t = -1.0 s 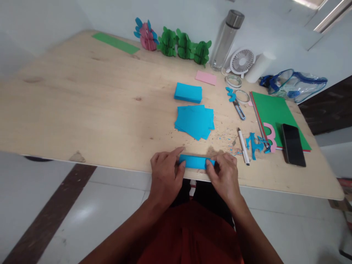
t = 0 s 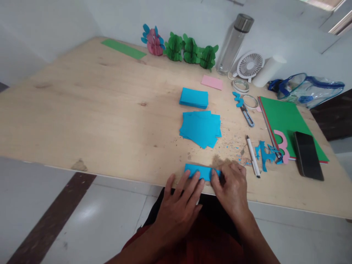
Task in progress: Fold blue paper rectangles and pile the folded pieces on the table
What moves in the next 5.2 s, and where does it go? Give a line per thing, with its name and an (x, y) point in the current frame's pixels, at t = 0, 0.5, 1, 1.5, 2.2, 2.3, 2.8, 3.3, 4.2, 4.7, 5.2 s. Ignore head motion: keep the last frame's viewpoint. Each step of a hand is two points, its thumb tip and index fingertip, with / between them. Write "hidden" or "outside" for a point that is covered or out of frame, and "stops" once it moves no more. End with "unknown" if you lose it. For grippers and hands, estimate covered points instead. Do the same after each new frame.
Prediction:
left hand: (202, 204)/(205, 183) (201, 202)/(204, 182) (201, 202)/(204, 182) (201, 201)/(204, 182) (200, 199)/(204, 181) (200, 199)/(204, 182) (200, 198)/(204, 182) (199, 198)/(203, 184) (201, 201)/(202, 185) (203, 202)/(205, 183) (196, 199)/(197, 179)
right hand: (216, 170)/(218, 179) (216, 170)/(218, 179) (215, 170)/(217, 178) (215, 170)/(217, 178) (215, 170)/(217, 178) (215, 170)/(217, 178) (220, 170)/(220, 167) (208, 191)/(202, 179) (206, 195)/(202, 180) (227, 198)/(223, 186) (212, 198)/(209, 183)

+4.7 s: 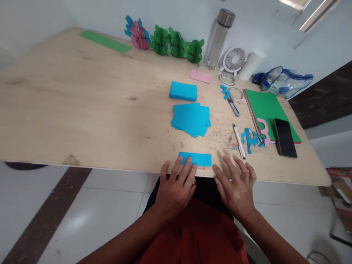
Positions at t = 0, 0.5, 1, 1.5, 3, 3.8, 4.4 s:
blue paper rectangle: (195, 159) (194, 160) (196, 160) (195, 160) (192, 158) (195, 145) (203, 145)
left hand: (196, 184)/(197, 166) (189, 182)/(189, 164) (189, 188)/(188, 164) (185, 186)/(187, 166) (180, 163)/(186, 155) (184, 115)/(181, 106) (181, 126)/(188, 115)
right hand: (217, 178)/(213, 168) (204, 179)/(200, 167) (202, 180)/(200, 168) (211, 179)/(208, 169) (202, 162)/(204, 156) (205, 153)/(200, 149) (213, 153)/(210, 150)

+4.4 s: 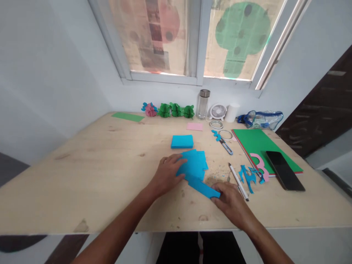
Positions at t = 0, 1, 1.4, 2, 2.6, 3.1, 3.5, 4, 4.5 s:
blue paper rectangle: (203, 188) (197, 159) stops
blue paper rectangle: (190, 166) (184, 170) (194, 206) (198, 209) stops
left hand: (182, 172)/(187, 161) (183, 183)/(185, 185) (196, 217)/(200, 218) (182, 219)/(186, 210) (182, 216)/(184, 204) (183, 217)/(186, 207) (202, 243)/(202, 220) unknown
right hand: (214, 195)/(211, 193) (209, 165)/(206, 157) (211, 218)/(200, 212) (210, 215)/(210, 219) (210, 212)/(210, 215) (206, 205)/(210, 212) (207, 205)/(210, 213) (206, 205)/(209, 211) (206, 205)/(209, 209)

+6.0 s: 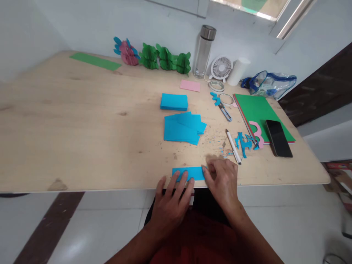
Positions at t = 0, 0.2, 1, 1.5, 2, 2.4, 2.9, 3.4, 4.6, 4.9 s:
blue paper rectangle: (189, 174) (189, 174) (190, 174) (190, 175) (190, 176) (189, 183) (191, 122) stops
left hand: (191, 196)/(194, 181) (193, 195)/(195, 179) (195, 195)/(196, 179) (195, 196)/(197, 178) (169, 200)/(175, 182) (176, 197)/(183, 182) (169, 141)/(173, 131) (178, 139)/(178, 136) (180, 139)/(178, 139) (177, 137)/(175, 142)
right hand: (205, 166)/(208, 167) (206, 166)/(209, 168) (202, 194)/(197, 180) (199, 197)/(197, 178) (200, 194)/(196, 178) (200, 195)/(194, 185) (205, 133)/(200, 130) (195, 137)/(193, 134) (194, 133)/(189, 126) (194, 133)/(189, 126)

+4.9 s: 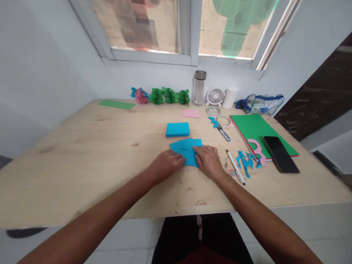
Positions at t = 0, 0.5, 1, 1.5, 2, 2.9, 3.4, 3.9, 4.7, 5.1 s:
blue paper rectangle: (187, 157) (187, 157) (185, 167) (191, 198) (197, 195) (192, 195) stops
left hand: (181, 162)/(179, 166) (180, 165)/(182, 161) (174, 178)/(179, 179) (186, 210)/(192, 208) (185, 199)/(188, 196) (197, 223)/(197, 203) (199, 226)/(196, 201) (198, 228)/(195, 203) (195, 224)/(194, 201) (195, 220)/(192, 198)
right hand: (196, 156)/(192, 149) (196, 156)/(192, 150) (200, 157)/(192, 150) (200, 207)/(194, 191) (202, 195)/(204, 199) (200, 191)/(203, 195) (199, 188)/(203, 193) (199, 186)/(202, 190) stops

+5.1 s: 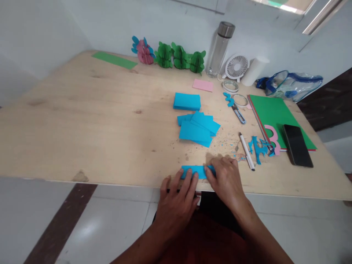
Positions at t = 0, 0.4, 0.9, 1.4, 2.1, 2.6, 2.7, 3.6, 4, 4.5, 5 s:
left hand: (199, 196)/(199, 176) (198, 196)/(199, 176) (198, 194)/(198, 175) (198, 192)/(203, 177) (195, 191)/(202, 177) (197, 193)/(203, 177) (193, 193)/(200, 178) (192, 203)/(196, 180) (184, 200)/(191, 181) (183, 202)/(188, 182) (188, 144)/(192, 139)
right hand: (207, 165)/(209, 169) (207, 167)/(211, 165) (217, 174)/(217, 167) (217, 171)/(213, 161) (206, 192)/(204, 177) (208, 195)/(207, 177) (206, 195)/(204, 177) (216, 195)/(214, 180) (207, 196)/(204, 180) (224, 192)/(218, 180) (205, 178)/(201, 167)

